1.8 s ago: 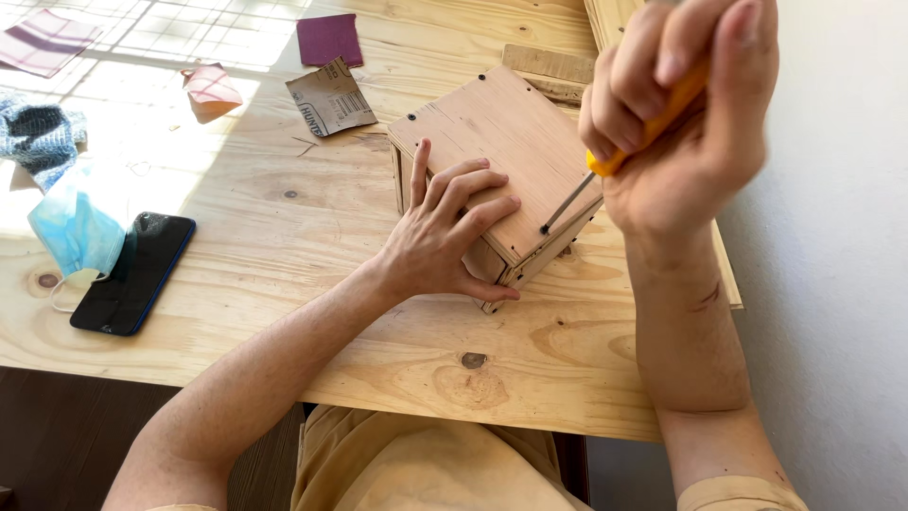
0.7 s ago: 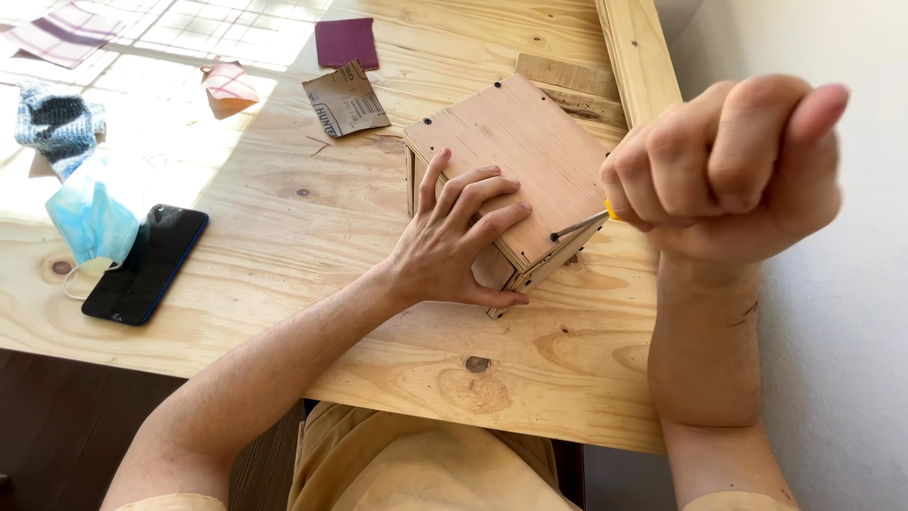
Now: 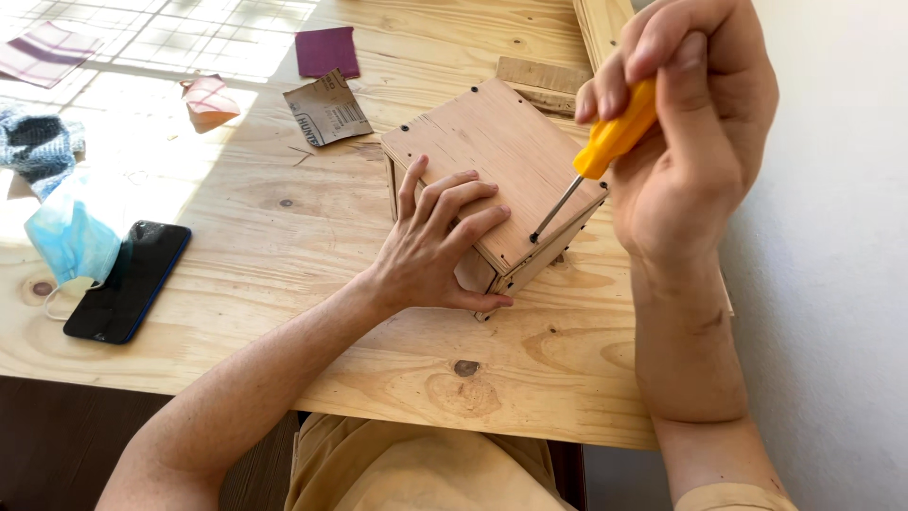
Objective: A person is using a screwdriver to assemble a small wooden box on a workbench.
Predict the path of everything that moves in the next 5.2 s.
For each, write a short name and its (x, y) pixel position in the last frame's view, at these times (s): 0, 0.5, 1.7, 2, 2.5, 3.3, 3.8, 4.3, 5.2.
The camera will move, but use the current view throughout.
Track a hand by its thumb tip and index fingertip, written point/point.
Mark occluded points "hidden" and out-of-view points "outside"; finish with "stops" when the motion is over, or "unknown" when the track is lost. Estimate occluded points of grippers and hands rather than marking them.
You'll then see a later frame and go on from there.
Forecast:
yellow-handled screwdriver: (603, 148) (599, 176) (567, 131) (565, 159) (577, 128) (553, 118) (554, 121) (543, 111) (553, 109)
black screw: (533, 238) (525, 235) (498, 218) (496, 217) (503, 214) (498, 212) (509, 209) (509, 217) (502, 217)
left hand: (517, 303)/(503, 211) (507, 288)/(504, 212) (497, 266)/(485, 190) stops
right hand: (676, 40)/(647, 69) (768, 16)/(685, 105) (662, 7)/(589, 53) (725, 7)/(653, 113) (687, 3)/(615, 51) (614, 10)/(615, 7) (568, 95)/(601, 47) (571, 60)/(589, 20) (592, 60)/(613, 12)

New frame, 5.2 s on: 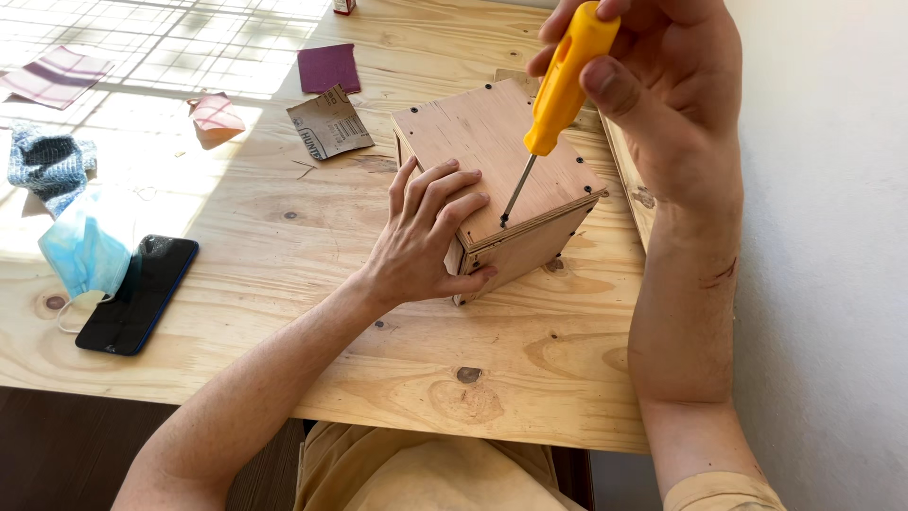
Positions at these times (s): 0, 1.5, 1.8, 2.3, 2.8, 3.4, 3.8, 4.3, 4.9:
yellow-handled screwdriver: (550, 116) (587, 125) (568, 130) (551, 149) (530, 159) (591, 101) (502, 190) (538, 169) (618, 110)
small plywood box: (497, 186) (498, 188) (470, 191) (460, 189) (455, 190) (477, 190) (486, 188) (506, 194) (506, 194)
bunch of loose black screws: hidden hidden (555, 172) (555, 172) (529, 173) (585, 104) (476, 195) (398, 221) (319, 211)
left hand: (498, 269)/(484, 198) (464, 267)/(454, 198) (390, 265)/(384, 160) (377, 251)/(378, 161) (374, 253)/(382, 159) (411, 246)/(413, 168) (445, 229)/(457, 189) (393, 215)/(387, 225) (318, 214)/(297, 207)
right hand: (586, 69)/(605, 24) (559, 154)/(561, 142) (544, 164)/(533, 148) (559, 163)/(543, 163) (524, 172)/(525, 167) (569, 117)/(571, 119) (488, 210)/(493, 191) (492, 189)/(503, 165) (560, 114)/(563, 106)

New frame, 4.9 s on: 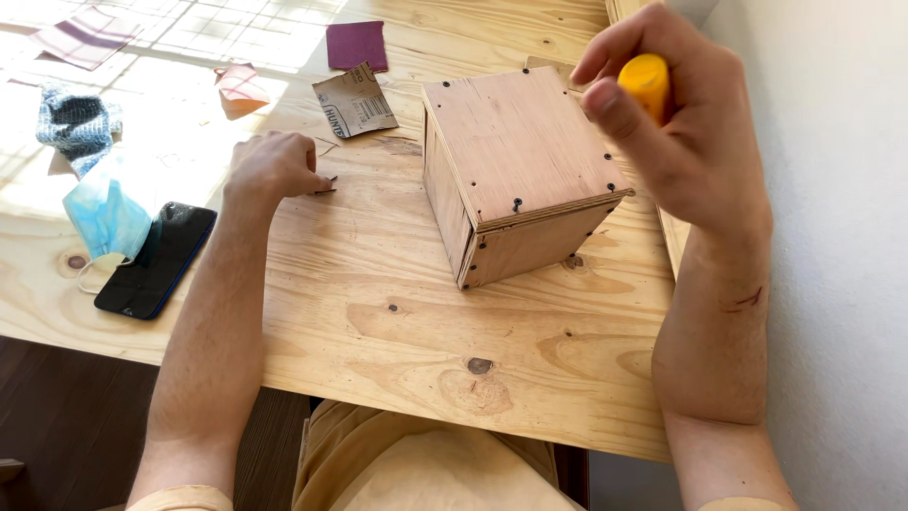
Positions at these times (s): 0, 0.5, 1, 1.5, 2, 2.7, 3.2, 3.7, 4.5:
yellow-handled screwdriver: (644, 85) (644, 90) (619, 97) (559, 91) (574, 86) (567, 89) (571, 90) (566, 89) (578, 93)
left hand: (329, 186)/(308, 178) (460, 205)/(451, 136) (514, 239)/(501, 187) (511, 239)/(500, 188) (513, 241)/(501, 187) (513, 240)/(501, 188) (455, 200)/(437, 206) (500, 233)/(473, 224) (493, 234)/(480, 223)
right hand: (582, 85)/(586, 80) outside/(678, 9) outside/(650, 9) (542, 55)/outside (606, 53)/outside (606, 36)/outside (591, 47)/outside (573, 51)/outside (561, 70)/outside

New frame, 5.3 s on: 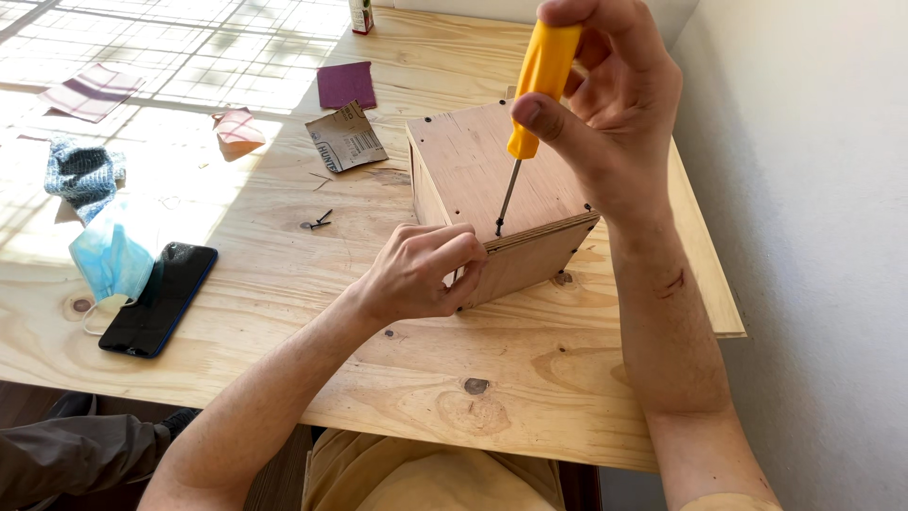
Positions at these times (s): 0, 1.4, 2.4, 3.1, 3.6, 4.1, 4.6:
yellow-handled screwdriver: (531, 122) (519, 131) (628, 80) (634, 87) (615, 54) (561, 102) (603, 63)
small plywood box: (499, 200) (499, 200) (499, 200) (499, 200) (499, 200) (500, 205) (473, 203)
black screw: (499, 227) (499, 229) (501, 216) (326, 213) hidden hidden hidden
left hand: (470, 254)/(469, 265) (489, 259)/(480, 197) (518, 217)/(490, 218) (326, 227)/(314, 208) (506, 249)/(472, 165) (456, 244)/(440, 166) (387, 184)/(405, 146)
right hand: (510, 98)/(551, 27) (535, 99)/(536, 25) (662, 19)/outside (671, 7)/outside (571, 61)/(581, 60) (523, 127)/(535, 123) (562, 57)/(568, 67)

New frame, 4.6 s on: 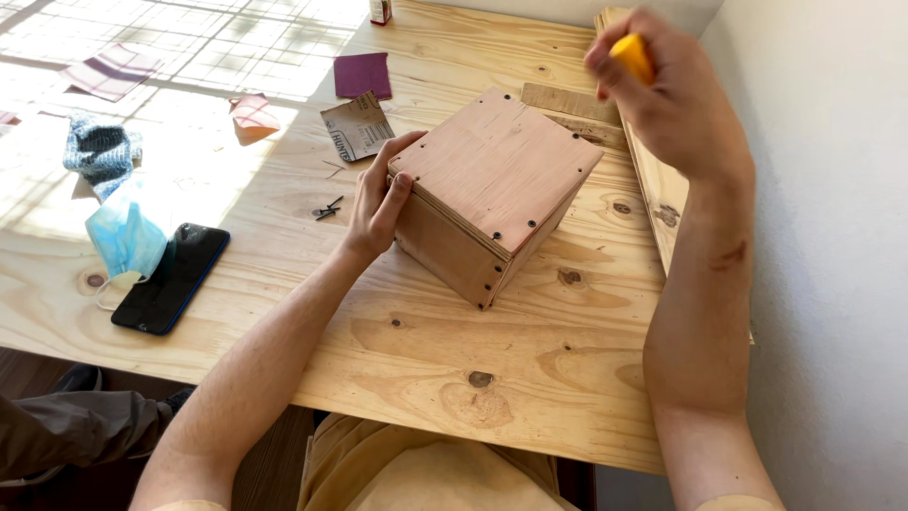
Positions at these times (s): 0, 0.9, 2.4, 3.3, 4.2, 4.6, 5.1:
yellow-handled screwdriver: (631, 60) (569, 151) (575, 157) (570, 159) (571, 153) (563, 144) (566, 148)
black screw: (497, 236) (522, 245) stops
left hand: (407, 173)/(425, 136) (434, 189)/(442, 149) (430, 190)/(438, 155) (431, 188)/(439, 151) (429, 189)/(434, 150) (428, 189)/(433, 149) (542, 225)/(561, 193)
right hand: (591, 52)/(596, 63) (610, 55)/(555, 73) (643, 42)/(606, 100) (618, 51)/(592, 104) (582, 139)/(611, 71) (598, 106)/(615, 60) (618, 131)/(622, 59)

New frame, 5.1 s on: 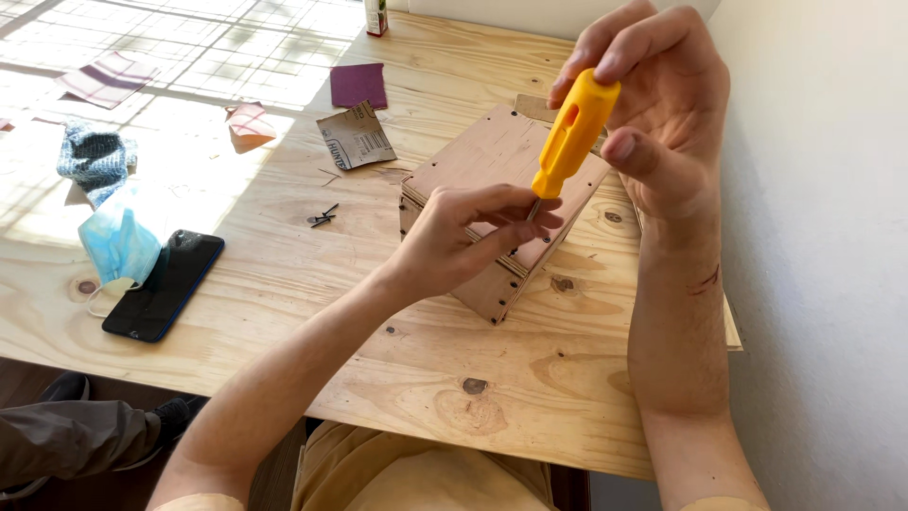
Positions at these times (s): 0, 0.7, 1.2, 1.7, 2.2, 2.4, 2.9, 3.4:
yellow-handled screwdriver: (560, 156) (560, 150) (556, 148) (550, 146) (556, 145) (551, 145) (546, 147) (653, 94)
left hand: (537, 232)/(556, 200) (536, 229)/(542, 213) (530, 284)/(525, 218) (534, 278)/(532, 209) (533, 279)/(527, 212) (533, 277)/(529, 211) (517, 256)/(513, 247) (525, 248)/(517, 250)
right hand: (611, 140)/(614, 71) (559, 101)/(566, 68) (547, 125)/(597, 60) (595, 91)/(590, 58) (596, 105)/(596, 61) (572, 110)/(592, 60) (546, 131)/(580, 56) (715, 30)/outside

